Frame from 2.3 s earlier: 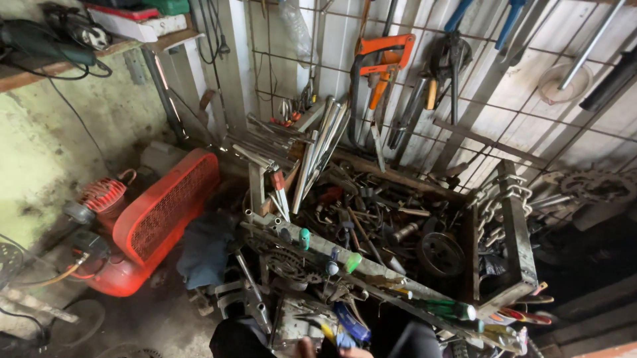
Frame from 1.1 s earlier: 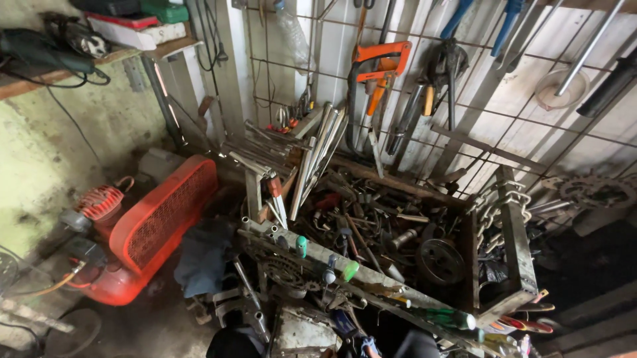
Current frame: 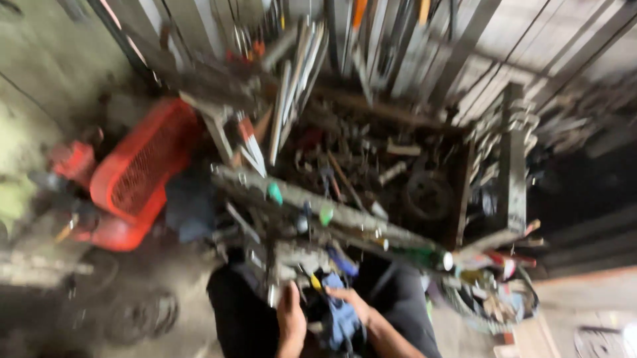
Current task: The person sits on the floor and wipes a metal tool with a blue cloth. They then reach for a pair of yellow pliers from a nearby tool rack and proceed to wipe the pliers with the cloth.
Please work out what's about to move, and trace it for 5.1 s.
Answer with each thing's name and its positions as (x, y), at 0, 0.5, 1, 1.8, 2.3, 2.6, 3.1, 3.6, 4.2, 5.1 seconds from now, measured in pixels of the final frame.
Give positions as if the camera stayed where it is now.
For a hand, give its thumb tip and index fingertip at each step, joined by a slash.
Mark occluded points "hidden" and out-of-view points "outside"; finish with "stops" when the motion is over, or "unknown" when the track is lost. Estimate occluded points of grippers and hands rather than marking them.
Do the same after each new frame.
yellow-handled pliers: (313, 279) (282, 302) (260, 318) (289, 338) (267, 341) (273, 332) (284, 342) (290, 349) outside outside
blue cloth: (340, 316) (305, 327) (312, 318) (304, 327) (302, 335) (295, 341) (308, 314) (304, 324) (295, 326) (299, 334)
left hand: (294, 289)/(297, 286) (287, 315)/(288, 313) (260, 327)/(266, 329) (287, 347)/(293, 353) (248, 349)/(259, 356) (261, 346)/(271, 345) (269, 344)/(281, 348) (277, 347)/(287, 352) outside/(290, 357) outside
right hand: (329, 289)/(318, 298) (297, 321)/(300, 305) (312, 308)/(311, 307) (300, 316)/(297, 309) (307, 321)/(297, 320) (287, 342)/(288, 319) (317, 304)/(306, 305) (304, 312)/(303, 310) (290, 331)/(297, 313) (305, 316)/(302, 318)

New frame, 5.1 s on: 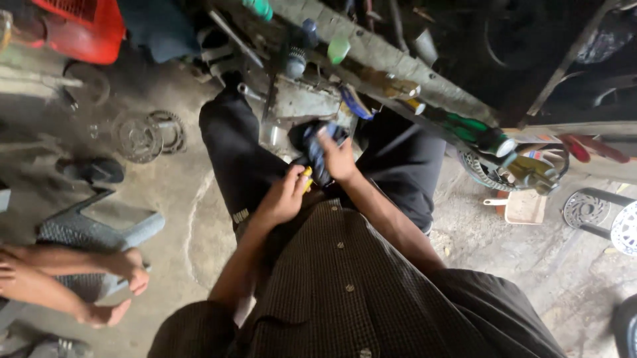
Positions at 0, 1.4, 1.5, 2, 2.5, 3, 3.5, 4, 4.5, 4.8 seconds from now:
yellow-handled pliers: (308, 176) (299, 185) (298, 187) (306, 178) (303, 176) (270, 169) (293, 174) (299, 190) (288, 192) (295, 195)
blue cloth: (317, 149) (302, 142) (296, 148) (317, 138) (311, 150) (333, 148) (321, 152) (314, 161) (332, 140) (304, 148)
left hand: (303, 180)/(304, 173) (280, 164)/(307, 182) (279, 164)/(304, 179) (290, 166)/(311, 186) (289, 168)/(313, 189) (253, 171)/(287, 185) (277, 174)/(304, 192) (291, 180)/(302, 206) (280, 186)/(288, 211) (294, 185)/(292, 212)
right hand: (325, 132)/(321, 134) (308, 165)/(307, 141) (300, 173)/(300, 151) (315, 148)/(318, 133) (310, 150)/(314, 132) (345, 126)/(340, 122) (322, 140)/(325, 128) (307, 160)/(311, 140) (330, 133)/(331, 122) (307, 170)/(308, 143)

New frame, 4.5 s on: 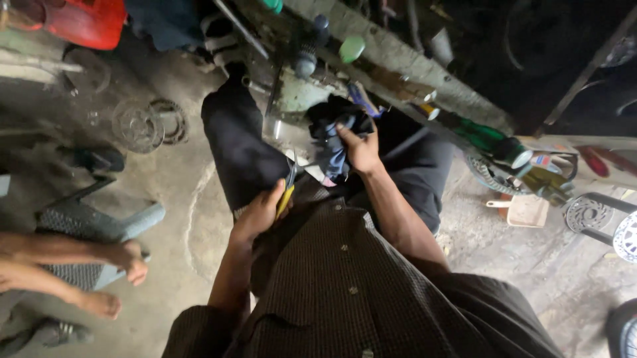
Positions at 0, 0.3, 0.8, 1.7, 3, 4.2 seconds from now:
yellow-handled pliers: (289, 187) (295, 190) (290, 188) (290, 182) (287, 159) (292, 160)
blue cloth: (334, 135) (306, 143) (333, 128) (301, 133) (312, 142) (315, 153)
left hand: (280, 181)/(287, 206) (294, 180)/(291, 207) (279, 184)/(286, 211) (286, 166)/(293, 191) (287, 164)/(289, 181) (289, 171)/(292, 163)
right hand: (333, 128)/(334, 116) (308, 165)/(310, 138) (335, 129)/(340, 116) (304, 168)/(308, 124) (318, 130)/(320, 122) (325, 136)/(312, 136)

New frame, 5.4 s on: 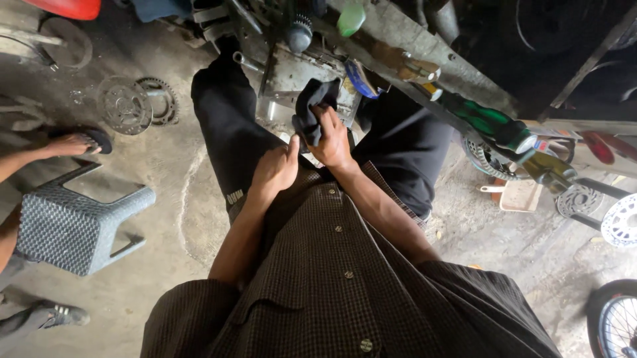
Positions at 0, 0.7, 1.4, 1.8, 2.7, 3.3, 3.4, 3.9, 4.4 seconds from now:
yellow-handled pliers: (297, 141) (298, 140) (290, 134) (294, 131) (303, 126) (298, 141) (299, 142) (282, 131) (294, 144)
blue cloth: (314, 109) (316, 118) (310, 113) (324, 96) (332, 103) (318, 116) (310, 117) (317, 107) (314, 132)
left hand: (295, 140)/(292, 161) (296, 149)/(291, 157) (293, 150)/(293, 165) (296, 146)/(302, 165) (304, 139)/(299, 137) (299, 142)/(300, 156) (297, 140)/(301, 159) (268, 132)/(295, 149) (294, 137)/(295, 159)
right hand: (301, 130)/(313, 106) (305, 118)/(316, 98) (306, 112)/(322, 93) (331, 90)/(331, 85) (339, 89)/(330, 88) (320, 129)/(319, 104) (317, 133)/(314, 107) (315, 134)/(314, 112) (320, 108)/(308, 116)

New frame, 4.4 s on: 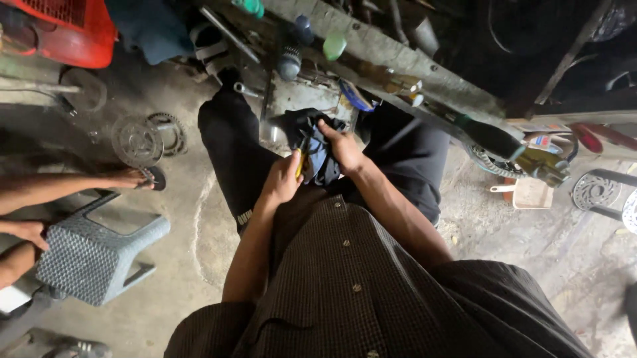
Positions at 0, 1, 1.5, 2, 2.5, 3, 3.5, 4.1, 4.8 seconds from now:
yellow-handled pliers: (300, 159) (277, 165) (299, 161) (295, 162) (298, 160) (298, 162) (296, 161) (300, 148) (276, 141)
blue cloth: (317, 145) (311, 148) (317, 138) (313, 132) (326, 122) (312, 129) (316, 120) (327, 124) (309, 137)
left hand: (298, 152)/(302, 173) (264, 155)/(289, 169) (286, 146)/(311, 170) (282, 150)/(307, 171) (285, 151)/(306, 168) (286, 150)/(308, 171) (283, 150)/(307, 169) (309, 164)/(297, 147) (289, 158)/(286, 154)
right hand: (320, 122)/(309, 131) (312, 142)/(307, 132) (310, 133)/(309, 136) (305, 138)/(307, 133) (323, 118)/(325, 113) (309, 133)/(310, 131) (326, 115)/(319, 116) (335, 107)/(330, 110) (304, 137)/(304, 131)

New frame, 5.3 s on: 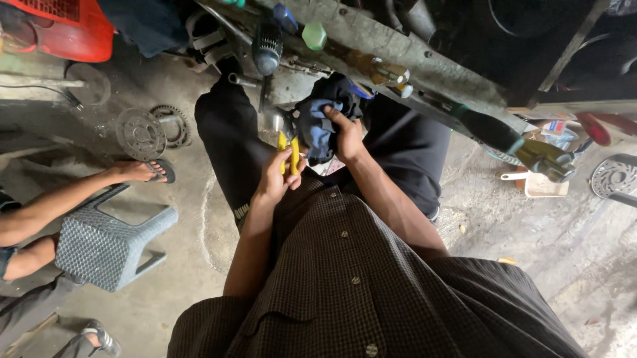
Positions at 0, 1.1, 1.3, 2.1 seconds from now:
blue cloth: (322, 119) (306, 122) (307, 131) (312, 120)
right hand: (326, 110)/(320, 107) (300, 128)/(309, 124) (298, 130)/(301, 128) (303, 131)/(309, 119)

